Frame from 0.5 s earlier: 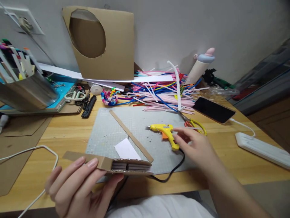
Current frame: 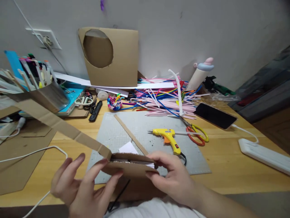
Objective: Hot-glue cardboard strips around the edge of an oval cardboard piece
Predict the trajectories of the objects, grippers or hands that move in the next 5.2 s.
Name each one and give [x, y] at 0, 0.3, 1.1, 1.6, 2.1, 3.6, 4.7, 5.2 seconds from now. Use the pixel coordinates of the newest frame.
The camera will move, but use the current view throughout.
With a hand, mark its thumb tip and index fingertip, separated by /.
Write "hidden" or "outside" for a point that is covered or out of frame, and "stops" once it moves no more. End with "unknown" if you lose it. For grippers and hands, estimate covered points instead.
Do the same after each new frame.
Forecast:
oval cardboard piece with edge strip: [130, 166] [145, 164] [156, 154] [154, 149] [154, 141] [145, 155] [148, 155] [152, 164]
small white card: [129, 149] [129, 149] [129, 149] [122, 157] [108, 154] [103, 147] stops
right hand: [149, 170]/[142, 167] [158, 166]/[152, 162] [164, 149]/[165, 140] [164, 142]/[168, 139] [161, 140]/[162, 132] [151, 158]/[139, 154] [149, 161]/[144, 135] [156, 167]/[148, 164]

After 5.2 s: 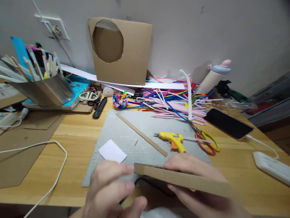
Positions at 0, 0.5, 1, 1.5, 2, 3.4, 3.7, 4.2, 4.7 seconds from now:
oval cardboard piece with edge strip: [165, 176] [154, 185] [154, 186] [155, 188] [151, 184] [149, 182] [145, 187] stops
left hand: [134, 189]/[129, 176] [137, 188]/[141, 171] [139, 183]/[144, 181] [140, 182]/[144, 183] [134, 182]/[140, 184] [140, 186]/[139, 172] [135, 198]/[128, 176] [130, 186]/[132, 187] [131, 183]/[134, 187]
right hand: [169, 181]/[163, 178] [177, 190]/[166, 177] [173, 194]/[165, 173] [179, 171]/[189, 163] [166, 164]/[180, 169] [170, 158]/[178, 174] [169, 162]/[175, 179] [170, 167]/[176, 186] [172, 168]/[175, 187]

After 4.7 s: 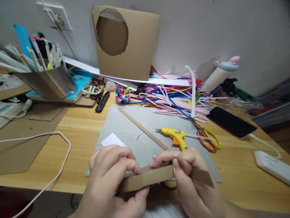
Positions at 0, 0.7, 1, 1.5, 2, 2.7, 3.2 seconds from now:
right hand: [176, 160]/[178, 177] [171, 155]/[182, 173] [171, 157]/[173, 172] [171, 155]/[178, 170] [168, 152]/[175, 168] [169, 152]/[176, 170] [167, 153]/[176, 170]

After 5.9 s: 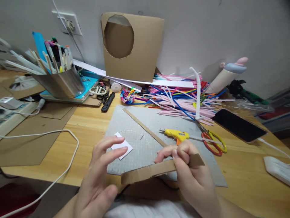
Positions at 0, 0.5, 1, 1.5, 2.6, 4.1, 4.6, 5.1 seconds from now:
oval cardboard piece with edge strip: [152, 171] [152, 173] [151, 174] [150, 173] [152, 172] [153, 174] [152, 178] [150, 179]
small white card: [121, 146] [121, 146] [121, 146] [121, 146] [117, 139] [113, 136] stops
left hand: [117, 172]/[124, 149] [125, 183]/[123, 172] [122, 168]/[119, 177] [108, 154]/[105, 175] [119, 144]/[112, 130] [147, 200]/[149, 177] outside/[161, 173] [163, 214]/[154, 173]
right hand: [174, 151]/[183, 166] [176, 150]/[186, 169] [175, 151]/[185, 168] [175, 151]/[185, 168] [177, 152]/[186, 169] [175, 156]/[182, 174] [175, 156]/[182, 175] [175, 158]/[180, 176]

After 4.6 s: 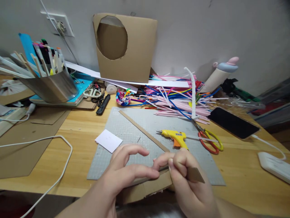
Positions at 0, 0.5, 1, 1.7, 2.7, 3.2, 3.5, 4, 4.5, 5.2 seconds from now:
oval cardboard piece with edge strip: [149, 185] [146, 187] [147, 185] [145, 186] [149, 172] [149, 172] [149, 172] [149, 172] [149, 172] [150, 169]
left hand: outside/[159, 180] outside/[151, 180] [146, 196]/[136, 189] outside/[145, 178] [122, 180]/[122, 186] [108, 189]/[110, 197] [101, 190]/[106, 199] [133, 181]/[131, 182] [98, 160]/[99, 168] [122, 180]/[124, 185]
right hand: [172, 160]/[180, 180] [173, 162]/[178, 182] [172, 161]/[178, 179] [171, 162]/[180, 181] [171, 151]/[181, 168] [172, 150]/[181, 166] [173, 151]/[182, 167] [172, 150]/[181, 167] [172, 150]/[181, 165] [172, 149]/[181, 164]

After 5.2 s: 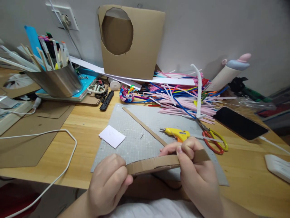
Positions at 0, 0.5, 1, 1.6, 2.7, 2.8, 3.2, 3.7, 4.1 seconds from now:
oval cardboard piece with edge strip: [154, 165] [153, 166] [153, 166] [153, 166] [152, 174] [153, 178] [152, 185] [151, 185] [150, 186]
left hand: [126, 174]/[128, 179] [136, 183]/[123, 159] [105, 164]/[111, 169] [132, 177]/[132, 182] [123, 147]/[121, 150] [111, 138]/[112, 146] [132, 152]/[133, 143] [145, 179]/[134, 195] [135, 155]/[129, 168]
right hand: [177, 147]/[186, 161] [178, 148]/[186, 161] [178, 148]/[187, 162] [176, 149]/[186, 164] [178, 154]/[187, 174] [181, 158]/[189, 179] [182, 166]/[188, 189] [178, 168]/[187, 189] [177, 167]/[188, 188]

